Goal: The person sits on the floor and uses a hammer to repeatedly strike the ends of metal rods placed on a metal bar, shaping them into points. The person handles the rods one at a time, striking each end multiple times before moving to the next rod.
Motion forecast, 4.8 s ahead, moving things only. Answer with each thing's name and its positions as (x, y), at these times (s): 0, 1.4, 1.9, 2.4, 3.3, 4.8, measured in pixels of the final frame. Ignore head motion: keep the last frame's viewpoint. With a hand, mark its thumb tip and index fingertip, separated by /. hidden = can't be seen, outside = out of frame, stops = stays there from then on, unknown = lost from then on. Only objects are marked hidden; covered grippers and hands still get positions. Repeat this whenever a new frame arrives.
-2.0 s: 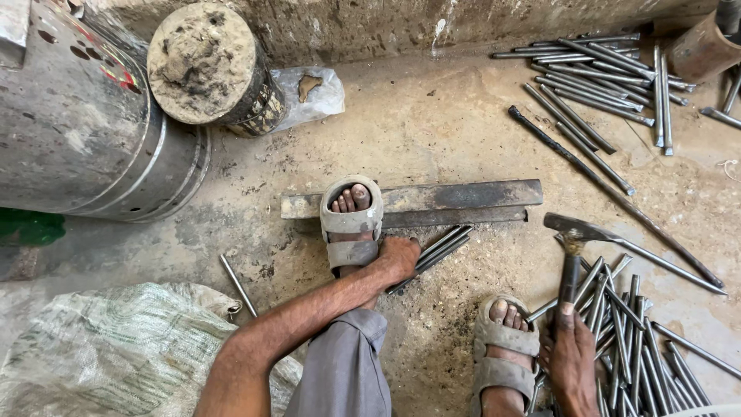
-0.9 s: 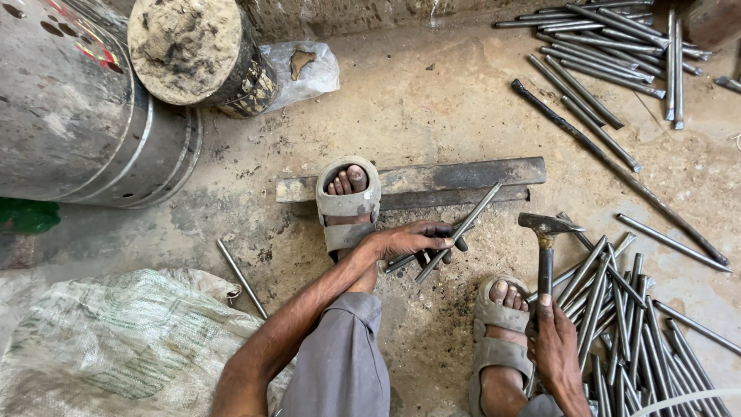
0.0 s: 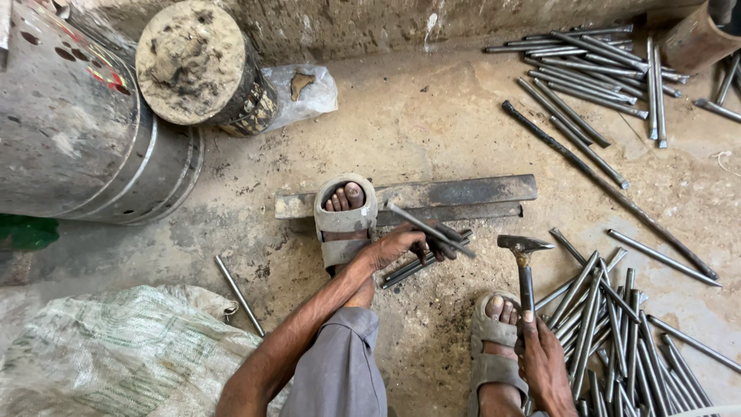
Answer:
hammer: (526, 281) (542, 271) (533, 265) (512, 268) (574, 204) (504, 220)
short steel rod: (432, 231) (456, 233) (465, 206) (436, 217) (425, 213) (425, 213)
left hand: (432, 236)/(452, 239) (456, 248)/(473, 235) (459, 219)/(454, 185) (432, 219)/(431, 231) (423, 215)/(416, 221) (427, 214)/(426, 210)
right hand: (529, 321)/(516, 334) (533, 291)/(523, 299) (534, 289)/(525, 302) (516, 298)/(512, 312) (566, 252)/(545, 252) (511, 248)/(512, 256)

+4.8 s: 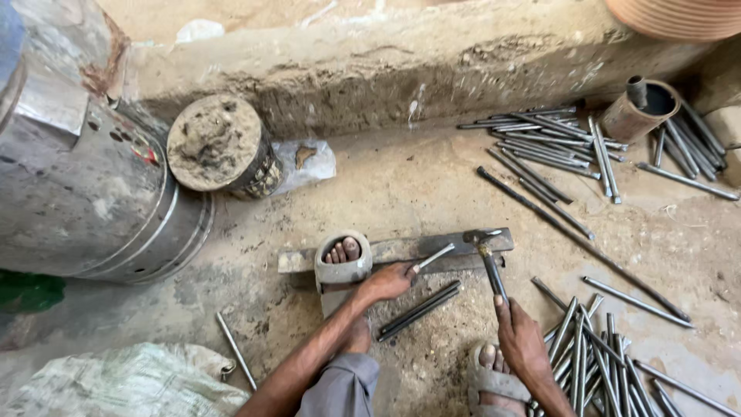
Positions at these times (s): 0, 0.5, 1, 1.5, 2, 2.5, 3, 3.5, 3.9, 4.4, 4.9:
hammer: (492, 271) (485, 275) (480, 272) (546, 249) (522, 256) (517, 240) (486, 257) (502, 256) (475, 278) (474, 275) (472, 258)
short steel rod: (418, 266) (418, 264) (414, 264) (419, 264) (416, 266) (411, 266) (410, 267) (407, 267) stops
left hand: (420, 267)/(419, 263) (418, 272)/(408, 260) (410, 272)/(408, 260) (406, 274)/(409, 265) (405, 275)/(407, 268) (402, 275)/(404, 270) (404, 277)/(406, 271) (403, 273)/(404, 265) (401, 269)/(401, 261) stops
right hand: (501, 297)/(504, 306) (495, 305)/(501, 311) (491, 303)/(499, 305) (535, 293)/(523, 299) (525, 303)/(512, 302) (521, 285)/(514, 292) (497, 300)/(493, 305) (509, 294)/(506, 303) (485, 300)/(489, 312) (485, 303)/(484, 319) (487, 286)/(486, 296)

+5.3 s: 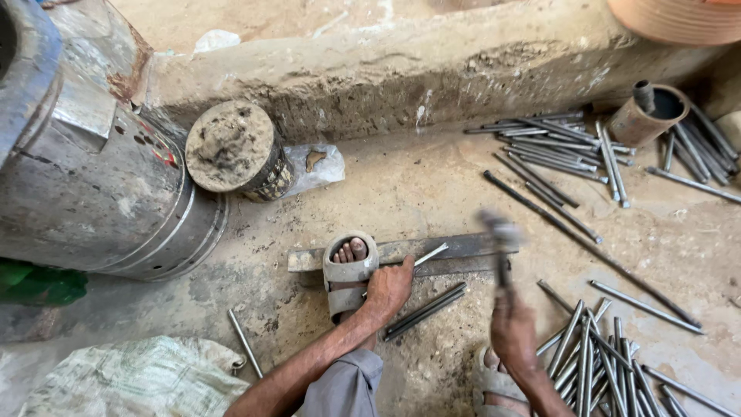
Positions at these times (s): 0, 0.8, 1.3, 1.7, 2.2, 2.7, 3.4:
hammer: (502, 264) (497, 231) (461, 251) (476, 263) (465, 267) (486, 275) (479, 279)
short steel rod: (408, 268) (403, 267) (402, 268) (405, 267) (404, 268) (406, 269) (408, 291)
left hand: (404, 272)/(405, 269) (404, 266)/(405, 262) (406, 271)/(407, 266) (408, 268)/(407, 264) (405, 266)/(405, 264) (409, 266)/(407, 266) (419, 292)/(411, 291)
right hand: (500, 285)/(493, 302) (514, 270)/(510, 275) (477, 276)/(485, 290) (485, 284)/(492, 288) (486, 283)/(483, 287) (493, 301)/(496, 317) (485, 303)/(483, 317)

